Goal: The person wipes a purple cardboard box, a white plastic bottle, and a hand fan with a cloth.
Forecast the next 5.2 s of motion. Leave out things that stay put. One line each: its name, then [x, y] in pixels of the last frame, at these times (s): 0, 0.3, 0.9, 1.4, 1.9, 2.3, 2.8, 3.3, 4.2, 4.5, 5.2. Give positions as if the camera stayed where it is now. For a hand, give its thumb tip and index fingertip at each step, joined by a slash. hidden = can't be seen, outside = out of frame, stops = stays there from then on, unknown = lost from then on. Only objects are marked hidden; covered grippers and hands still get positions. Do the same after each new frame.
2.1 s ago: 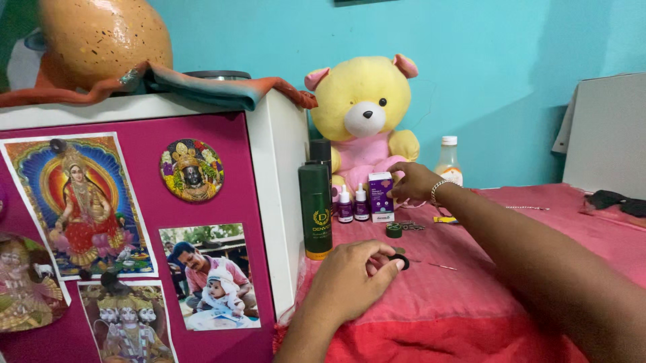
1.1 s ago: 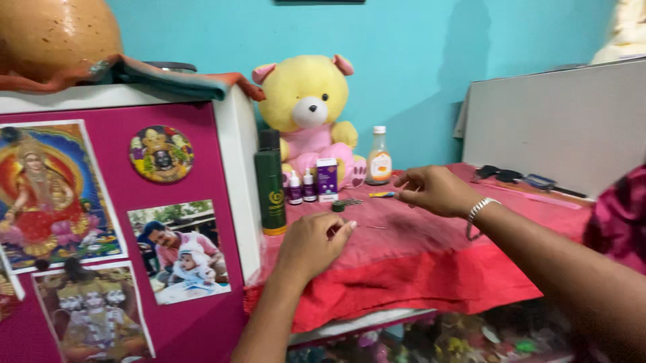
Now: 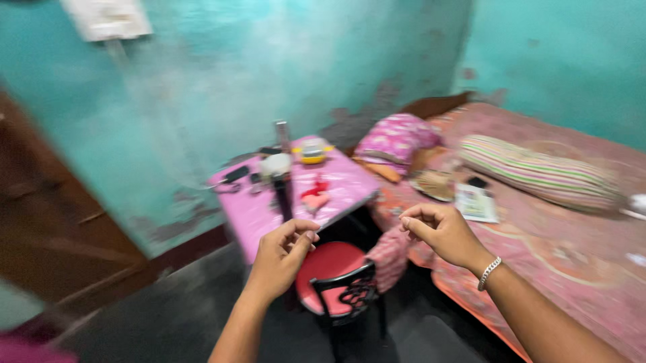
white plastic bottle: [637, 259] [637, 259] [637, 259] [637, 259] [637, 259] [637, 259] outside [634, 255] [448, 268] [395, 284] [345, 195]
red and white checkered cloth: [390, 256] [390, 256] [390, 256] [390, 256] [390, 256] [390, 256] [390, 256] [390, 256] [390, 256] [372, 264] [392, 196]
left hand: [310, 235]/[316, 230] [410, 221]/[414, 211] [569, 220]/[571, 222] [639, 224]/[634, 232] outside [643, 239]/[641, 248] [640, 238]/[629, 245] [610, 223]/[604, 229] [472, 273]/[452, 268] [418, 286]/[398, 283] [352, 191]/[344, 191]
right hand: [409, 222]/[404, 223] [542, 247]/[534, 245] outside outside outside outside outside outside/[639, 278] [449, 259]/[432, 261] [386, 255]/[389, 259] [401, 200]/[387, 201]

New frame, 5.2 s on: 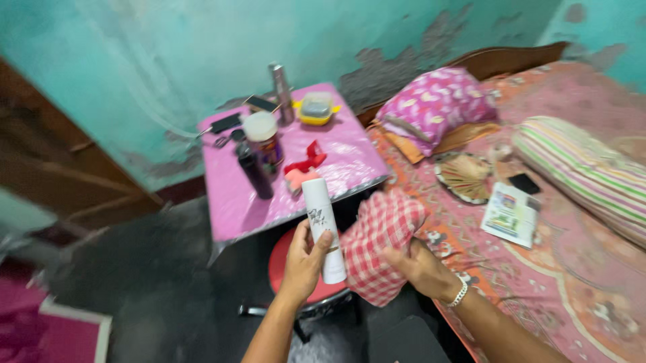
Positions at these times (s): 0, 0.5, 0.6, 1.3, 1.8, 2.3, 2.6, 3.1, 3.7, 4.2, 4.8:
white plastic bottle: [323, 230] [368, 190] [375, 193] [415, 225] [423, 236] [401, 214] [415, 222] [411, 220] [416, 216] [401, 213] [396, 217]
red and white checkered cloth: [382, 245] [383, 246] [392, 235] [435, 187] [441, 193] [434, 201] [436, 200] [441, 198] [440, 203] [425, 216] [423, 234]
left hand: [330, 231]/[326, 220] [369, 210]/[367, 179] [374, 210]/[378, 181] [398, 200]/[408, 177] [411, 204]/[416, 181] [387, 185]/[405, 207] [401, 185]/[422, 211] [385, 188]/[408, 204] [392, 183]/[415, 190] [376, 178]/[400, 194] [359, 178]/[384, 181]
right hand: [392, 253]/[380, 240] [384, 218]/[383, 197] [402, 189]/[392, 175] [415, 166]/[414, 153] [414, 175]/[414, 157] [415, 168]/[405, 163] [426, 158]/[409, 171] [429, 150]/[424, 171] [453, 158]/[425, 165] [412, 168]/[399, 158] [397, 188]/[396, 178]

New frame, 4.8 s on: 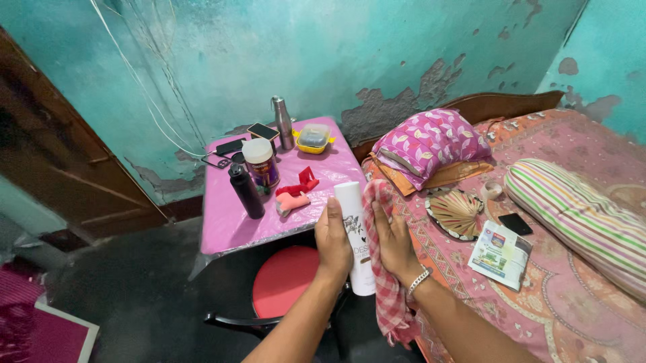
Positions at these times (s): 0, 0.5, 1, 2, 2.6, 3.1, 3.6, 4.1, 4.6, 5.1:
white plastic bottle: [356, 238] [354, 237] [348, 226] [352, 212] [362, 208] [353, 211] [378, 206] [380, 191] [380, 228] [375, 204]
red and white checkered cloth: [384, 257] [383, 270] [387, 279] [377, 276] [377, 264] [393, 222] [398, 209] [393, 206] [405, 211] [394, 222]
left hand: [329, 201]/[354, 206] [334, 205]/[360, 206] [324, 201]/[354, 204] [342, 187]/[344, 182] [347, 202]/[361, 194] [335, 186]/[355, 181] [387, 211]/[379, 188] [376, 200]/[380, 181] [369, 197]/[382, 193] [370, 204]/[364, 191]
right hand: [369, 215]/[371, 206] [369, 218]/[366, 225] [358, 229]/[364, 236] [371, 228]/[357, 229] [365, 210]/[359, 206] [410, 199]/[397, 208] [389, 177]/[387, 182] [394, 172]/[387, 188] [403, 174]/[399, 192] [389, 191]/[378, 201]

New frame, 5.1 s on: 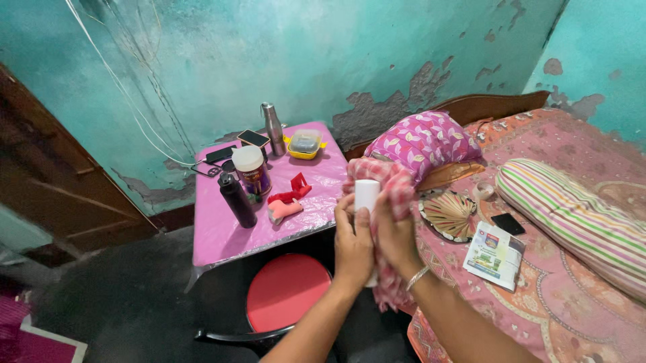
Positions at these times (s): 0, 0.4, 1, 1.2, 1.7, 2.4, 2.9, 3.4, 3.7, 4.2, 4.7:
white plastic bottle: [367, 210] [354, 227] [314, 212] [318, 209] [362, 219] [316, 205] [329, 207] [299, 215] [305, 216] [312, 219] [321, 228]
red and white checkered cloth: [388, 227] [376, 248] [350, 275] [361, 279] [377, 308] [363, 264] [360, 267] [344, 276] [361, 242] [359, 241] [351, 259]
left hand: [362, 210]/[356, 197] [364, 201]/[350, 196] [280, 184]/[309, 182] [317, 188]/[325, 190] [380, 228]/[362, 209] [322, 191]/[317, 193] [345, 200]/[326, 193] [295, 200]/[291, 202] [281, 202]/[303, 205] [300, 200]/[310, 199] [301, 212]/[322, 202]
right hand: [381, 196]/[371, 206] [373, 216]/[363, 212] [344, 249]/[345, 240] [360, 228]/[354, 229] [369, 225]/[364, 224] [375, 222]/[370, 219] [364, 234]/[361, 225] [351, 242]/[348, 240] [362, 238]/[362, 225] [359, 243]/[364, 243] [351, 238]/[350, 228]

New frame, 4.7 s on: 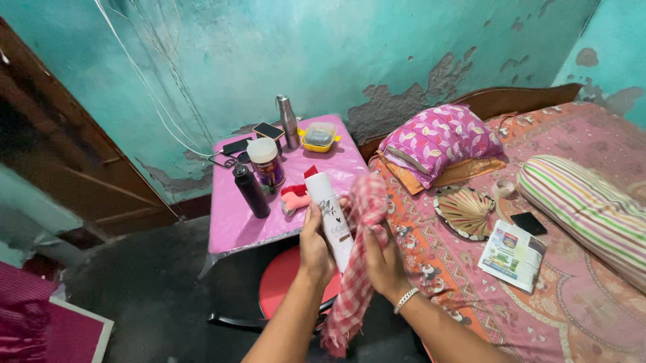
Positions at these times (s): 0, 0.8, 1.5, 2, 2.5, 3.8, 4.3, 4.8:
white plastic bottle: [331, 220] [358, 231] [364, 246] [342, 221] [286, 230] [291, 268] [263, 280] [111, 346]
red and white checkered cloth: [360, 252] [367, 263] [373, 256] [357, 259] [358, 282] [328, 300] [321, 316] hidden
left hand: [312, 203]/[333, 194] [340, 222]/[367, 225] [358, 227]/[368, 240] [338, 226]/[353, 238] [248, 210]/[286, 208] [281, 238]/[300, 251] [217, 273]/[254, 258] [74, 359]/[75, 331]
right hand: [361, 231]/[360, 221] [381, 202]/[373, 203] [368, 194]/[361, 202] [360, 221]/[353, 211] [370, 239]/[356, 236] [353, 284]/[351, 262] [285, 300]/[272, 294] outside

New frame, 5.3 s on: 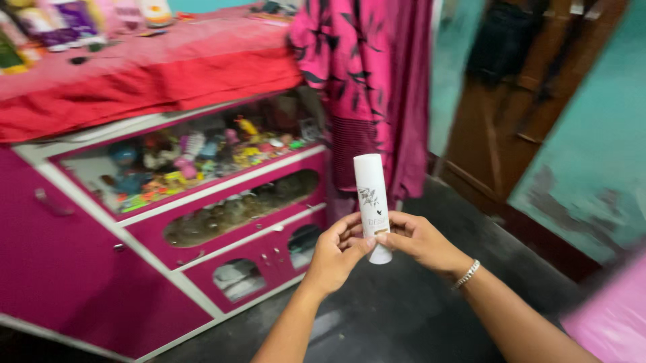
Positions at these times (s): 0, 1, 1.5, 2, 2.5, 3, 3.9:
white plastic bottle: [372, 208] [133, 69] outside outside outside outside hidden
left hand: [372, 242]/[367, 215] [139, 131]/[117, 117] [1, 92]/outside outside [3, 81]/outside [199, 68]/[195, 71] [541, 235]/[536, 233]
right hand: [381, 235]/[367, 221] [146, 63]/[141, 65] outside outside outside [204, 31]/[207, 35] outside

